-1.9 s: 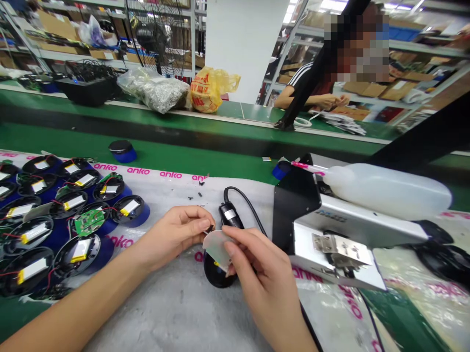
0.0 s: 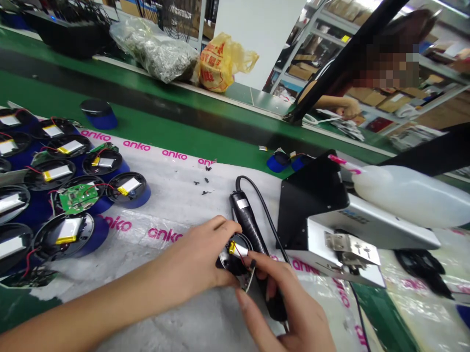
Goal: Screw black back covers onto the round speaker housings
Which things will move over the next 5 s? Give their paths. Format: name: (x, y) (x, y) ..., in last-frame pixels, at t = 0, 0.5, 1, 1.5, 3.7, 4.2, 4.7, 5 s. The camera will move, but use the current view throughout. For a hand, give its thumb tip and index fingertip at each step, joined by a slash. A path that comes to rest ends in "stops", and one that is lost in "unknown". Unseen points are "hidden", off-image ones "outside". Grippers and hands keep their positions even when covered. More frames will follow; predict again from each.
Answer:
round circuit board with grey back: (249, 277) (256, 277) (244, 281) (242, 254) hidden hidden (239, 259) (238, 263)
black round back cover: hidden hidden hidden hidden (388, 237) (405, 242) outside (281, 300)
left hand: (237, 277)/(247, 238) (246, 255)/(243, 234) (246, 245)/(244, 240) (242, 251)/(246, 247) unknown
right hand: (245, 288)/(249, 258) (252, 290)/(258, 257) (242, 289)/(240, 254) (243, 262)/(238, 245) (387, 239)/(400, 232) (392, 249)/(402, 229) outside (269, 329)/(302, 306)

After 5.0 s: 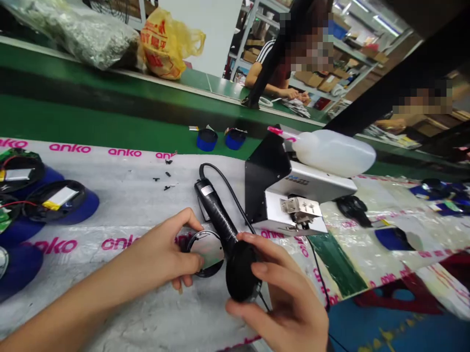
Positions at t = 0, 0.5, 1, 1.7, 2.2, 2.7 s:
blue round speaker housing: (203, 252) (203, 251) (204, 252) (193, 253) (196, 255) (191, 252)
black round back cover: (243, 271) (236, 262) (236, 261) (204, 254) (205, 256) (209, 253)
left hand: (208, 258)/(202, 235) (209, 257)/(211, 235) (211, 257)/(217, 246) (190, 257)/(208, 235) (193, 259)/(204, 236) (194, 272)/(205, 239)
right hand: (237, 301)/(257, 270) (233, 290)/(236, 254) (233, 285)/(232, 254) (212, 270)/(201, 236) (216, 268)/(203, 237) (219, 269)/(200, 235)

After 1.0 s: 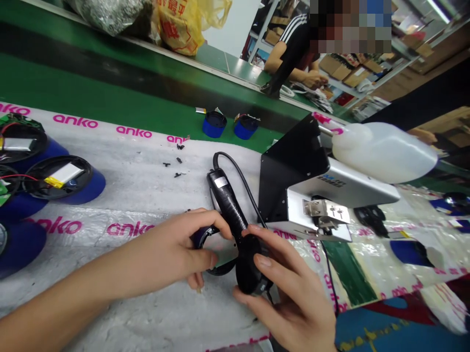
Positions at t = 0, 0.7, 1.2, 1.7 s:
blue round speaker housing: (216, 249) (205, 249) (207, 251) (203, 247)
black round back cover: (253, 264) (217, 251) (217, 253) (222, 251)
left hand: (224, 255)/(231, 244) (203, 255)/(222, 231) (203, 255)/(217, 231) (206, 271)/(219, 235)
right hand: (245, 287)/(255, 259) (225, 269)/(215, 232) (228, 267)/(216, 233) (229, 267)/(213, 230)

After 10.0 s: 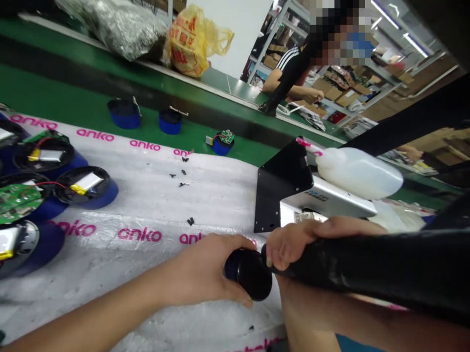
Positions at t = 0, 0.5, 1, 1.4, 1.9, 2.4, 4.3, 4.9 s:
blue round speaker housing: (242, 271) (122, 128) (59, 88) (50, 86) (39, 85) stops
black round back cover: (254, 274) (139, 143) (102, 119) (69, 97) (31, 72) stops
black electric screwdriver: hidden hidden hidden (233, 211) (237, 219) (248, 221) stops
blue round speaker housing: (125, 112) (125, 112) (125, 112) (129, 101) (185, 242) (174, 229) (453, 253) (457, 249)
blue round speaker housing: (170, 120) (170, 120) (170, 120) (170, 120) (170, 120) (149, 107) hidden hidden
left hand: (262, 312)/(266, 259) (144, 158)/(139, 125) (94, 98)/(83, 86) (146, 103)/(134, 98) (190, 250)/(205, 219) (153, 142)/(161, 126) unknown

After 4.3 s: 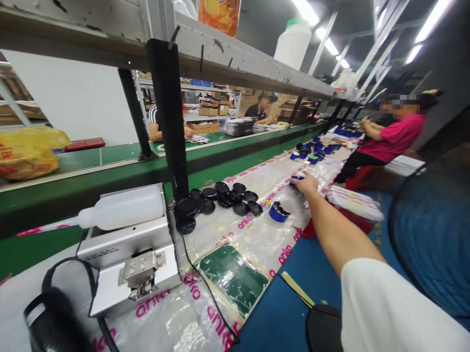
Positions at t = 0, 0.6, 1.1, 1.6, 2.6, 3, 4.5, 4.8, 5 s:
blue round speaker housing: hidden hidden (235, 295) (298, 307) (271, 167) (272, 166) hidden hidden hidden
blue round speaker housing: hidden hidden (237, 316) (301, 326) (270, 175) (271, 174) hidden hidden hidden
blue round speaker housing: (279, 211) (279, 211) (279, 211) (279, 211) (279, 211) (278, 212) outside outside outside
right hand: (291, 175)/(296, 172) (295, 180)/(299, 179) outside/(235, 288) outside/(287, 282) (271, 165)/(274, 161) (278, 201)/(281, 194) unknown

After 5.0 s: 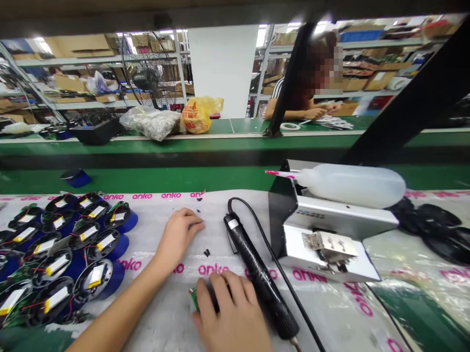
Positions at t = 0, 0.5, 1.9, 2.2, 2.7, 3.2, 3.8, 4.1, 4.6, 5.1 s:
blue round speaker housing: (217, 296) hidden (227, 306) (227, 306) (231, 294) (240, 297) (240, 294) (237, 293) (232, 292) (236, 292)
round circuit board with grey back: (195, 298) (191, 307) (234, 291) (235, 289) (250, 293) (255, 325) (253, 318) (240, 293) stops
left hand: (201, 219)/(205, 221) (199, 227)/(208, 226) (226, 273)/(226, 270) (228, 277)/(231, 274) (226, 351)/(242, 249) (242, 326)/(252, 271) (248, 283)/(253, 276) (242, 291)/(253, 272) (237, 280)/(250, 267) (240, 280)/(250, 266)
right hand: (198, 302)/(198, 286) (191, 310)/(185, 282) (243, 311)/(237, 302) (245, 311)/(239, 302) (255, 301)/(238, 266) (259, 329)/(252, 294) (257, 324)/(250, 289) (244, 307)/(233, 279) (246, 309)/(233, 287) (247, 302)/(236, 283)

